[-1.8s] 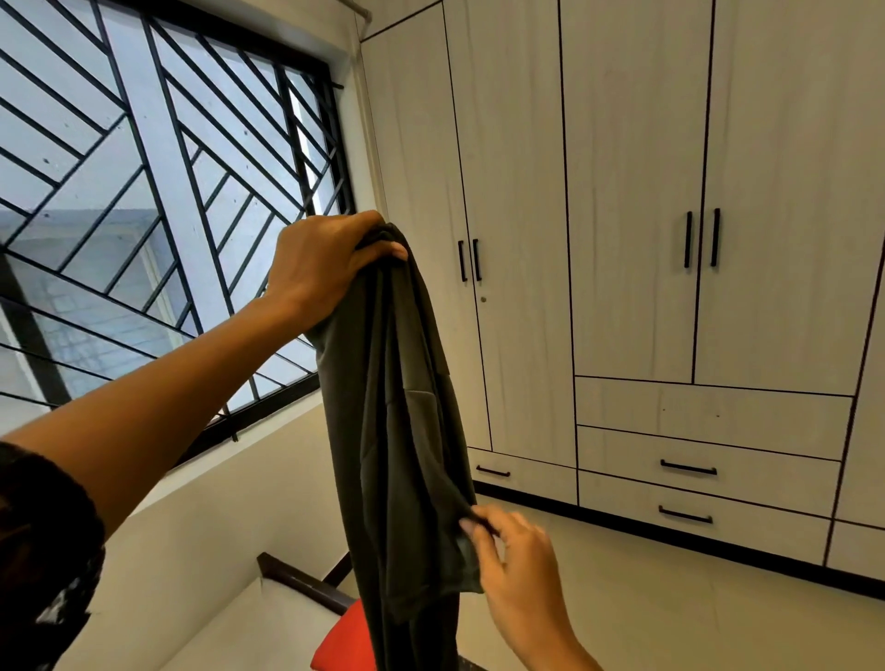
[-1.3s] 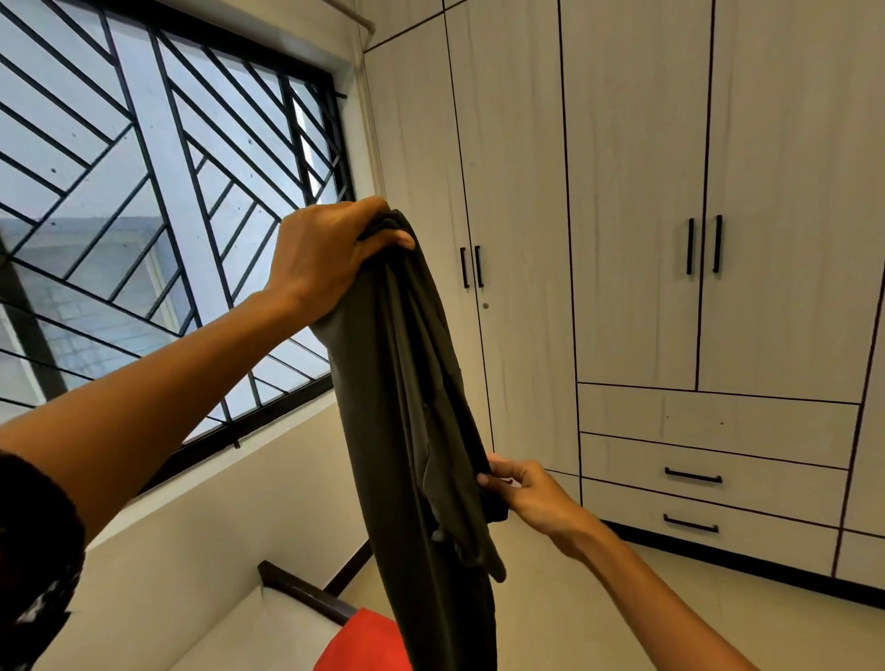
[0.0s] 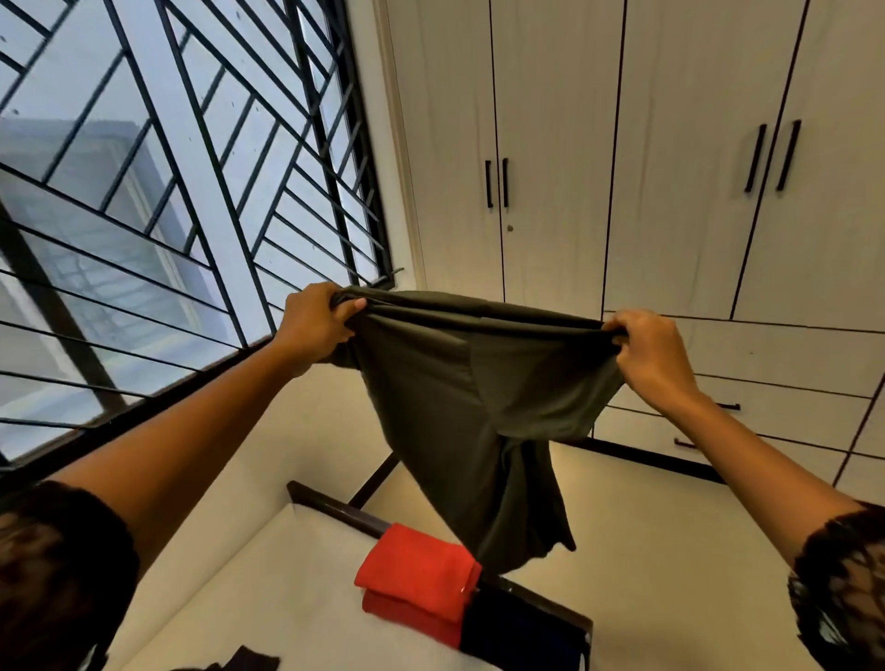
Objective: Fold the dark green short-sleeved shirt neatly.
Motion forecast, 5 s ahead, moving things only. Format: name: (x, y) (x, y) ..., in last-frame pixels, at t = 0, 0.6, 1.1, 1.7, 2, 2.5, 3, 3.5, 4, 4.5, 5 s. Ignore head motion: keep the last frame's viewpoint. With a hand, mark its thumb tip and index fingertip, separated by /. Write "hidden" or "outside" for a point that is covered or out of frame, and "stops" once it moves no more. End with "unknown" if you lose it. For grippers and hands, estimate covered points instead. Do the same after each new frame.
dark green short-sleeved shirt: (470, 408) outside outside outside outside outside outside outside outside outside outside
left hand: (365, 302)/(353, 303) outside outside outside outside outside outside outside outside outside outside
right hand: (618, 339)/(603, 329) outside outside outside outside outside (418, 638)/(415, 637) outside outside outside outside

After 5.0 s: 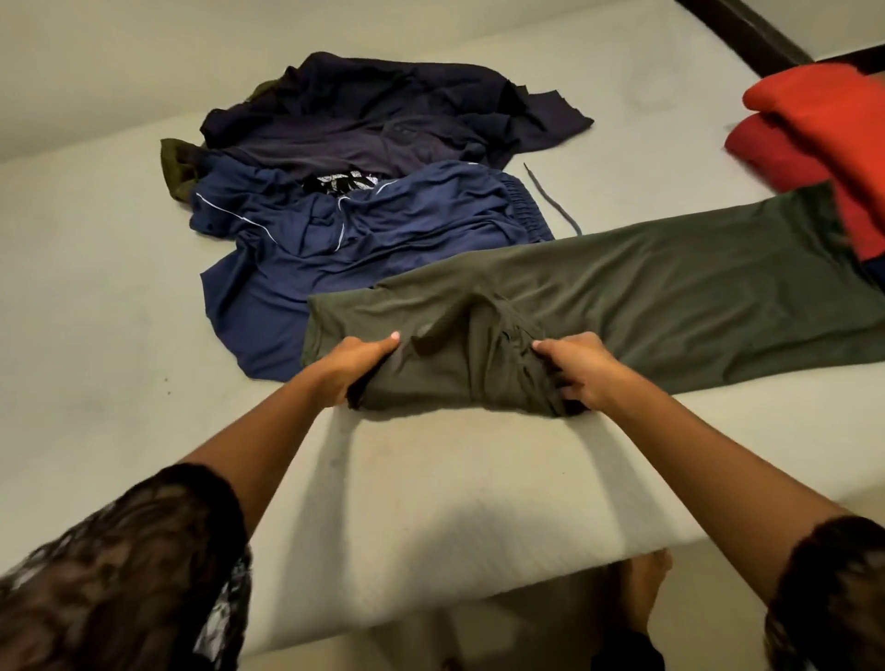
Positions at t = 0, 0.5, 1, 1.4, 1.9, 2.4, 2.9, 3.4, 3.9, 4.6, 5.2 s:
dark green short-sleeved shirt: (574, 311) (567, 313) (574, 317) (572, 315) (568, 314) (573, 313) (578, 325) (589, 319) (591, 309) (546, 313) (642, 295)
left hand: (404, 335)/(392, 360) (435, 355)/(408, 356) (413, 363)/(385, 386) (453, 378)/(442, 340) (486, 327)/(462, 277) (541, 306)/(508, 259) (632, 314)/(607, 271) (636, 308)/(605, 273) (410, 315)/(385, 287) (353, 265)/(342, 269) (533, 296)/(518, 261)
right hand: (525, 339)/(524, 346) (494, 381)/(497, 371) (551, 394)/(566, 399) (460, 397)/(470, 359) (494, 314)/(514, 269) (590, 289)/(607, 254) (744, 281)/(755, 255) (689, 266)/(693, 233) (443, 360)/(462, 286) (384, 375)/(377, 329) (576, 356)/(605, 346)

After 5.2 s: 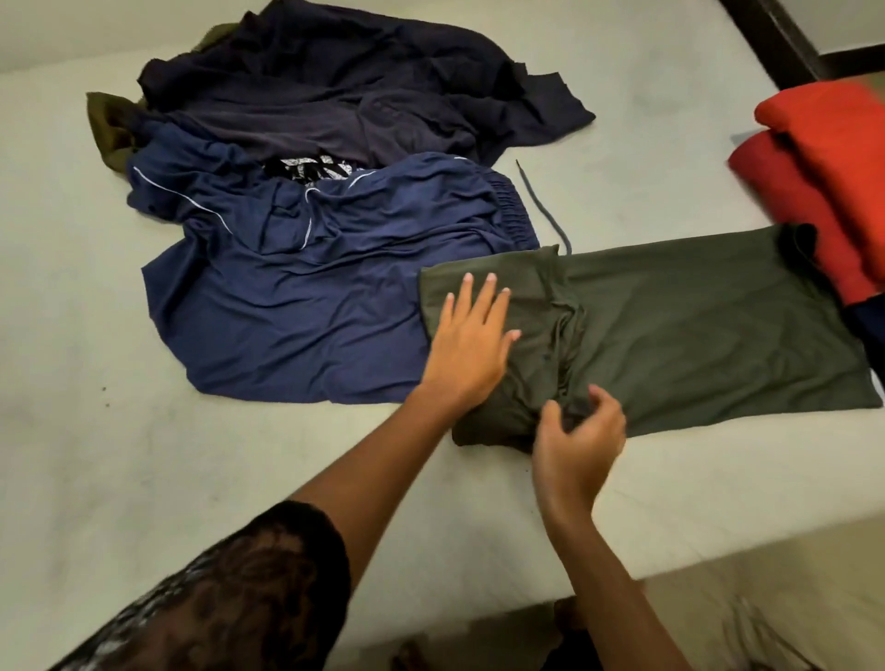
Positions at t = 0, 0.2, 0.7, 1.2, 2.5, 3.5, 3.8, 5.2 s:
dark green short-sleeved shirt: (629, 339) (632, 341) (640, 343) (685, 332) (735, 331) (709, 334) (725, 324) outside
left hand: (516, 326)/(503, 283) (485, 331)/(479, 308) (414, 330)/(456, 292) (589, 222)/(586, 222) (681, 226)/(692, 225) (678, 311)/(772, 276) (718, 270)/(741, 267) outside
right hand: (556, 399)/(585, 386) (440, 399)/(481, 340) (467, 419)/(463, 381) (632, 380)/(624, 352) (772, 376)/(735, 320) (698, 394)/(757, 338) (735, 373)/(770, 321) outside

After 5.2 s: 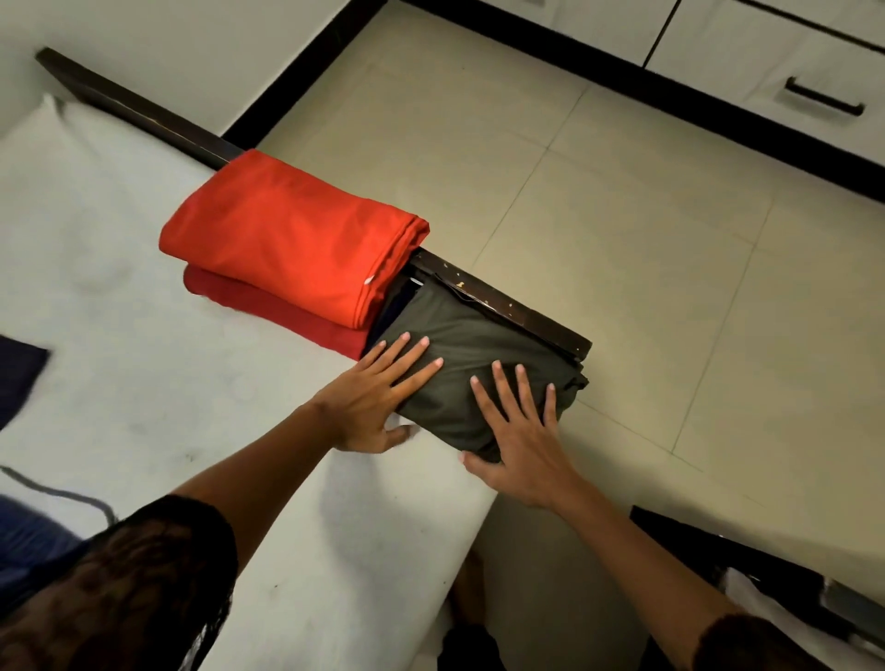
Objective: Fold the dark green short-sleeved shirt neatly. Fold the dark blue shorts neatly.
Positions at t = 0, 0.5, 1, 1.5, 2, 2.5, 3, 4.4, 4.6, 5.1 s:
dark blue drawstring shorts: (28, 546) (28, 546) (28, 546) (28, 546) (28, 546) outside outside hidden hidden hidden
left hand: (420, 425)/(437, 354) (451, 363)/(430, 308) (109, 382)/(52, 293) outside outside outside unknown
right hand: (458, 449)/(473, 370) (451, 423)/(482, 353) (114, 473)/(158, 323) outside (172, 633)/(21, 647) unknown

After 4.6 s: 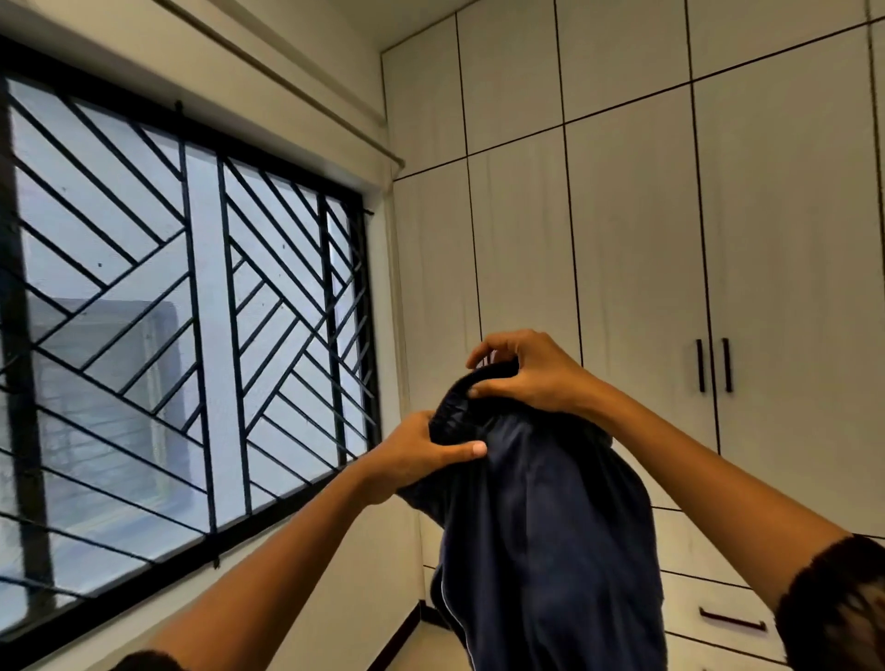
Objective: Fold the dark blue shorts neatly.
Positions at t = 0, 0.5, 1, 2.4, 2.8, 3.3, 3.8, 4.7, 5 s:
dark blue drawstring shorts: (546, 533) (591, 582) (581, 598) (572, 603) (662, 590) (745, 614) (619, 642) (617, 623) (595, 613)
left hand: (490, 446)/(483, 421) (519, 469)/(501, 470) (484, 421)/(470, 415) (544, 358)/(536, 370) (546, 521)/(532, 502) (477, 489)/(479, 511) (457, 434)/(460, 436) (569, 355)/(555, 345) (582, 371)/(538, 382)
right hand: (464, 392)/(466, 370) (534, 414)/(529, 381) (652, 501)/(656, 485) (551, 391)/(555, 371) (562, 301)/(550, 302) (747, 316)/(744, 323) (718, 442)/(740, 435) (567, 397)/(565, 374) (560, 371)/(548, 360)

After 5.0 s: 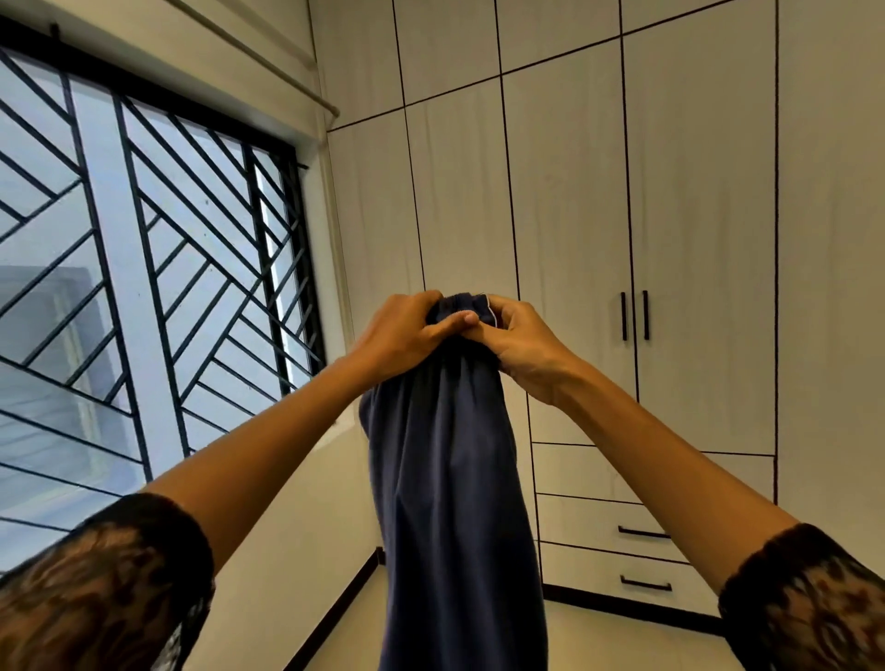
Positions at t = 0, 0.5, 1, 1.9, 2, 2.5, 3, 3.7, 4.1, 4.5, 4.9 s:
dark blue drawstring shorts: (454, 505) (375, 473) (312, 495) outside outside outside outside outside outside outside outside
left hand: (478, 312)/(442, 325) (396, 234)/(357, 238) (271, 178)/(227, 203) outside outside unknown
right hand: (458, 313)/(451, 304) (429, 473)/(448, 398) (368, 558)/(375, 547) (300, 619)/(273, 618) outside outside outside outside outside outside outside

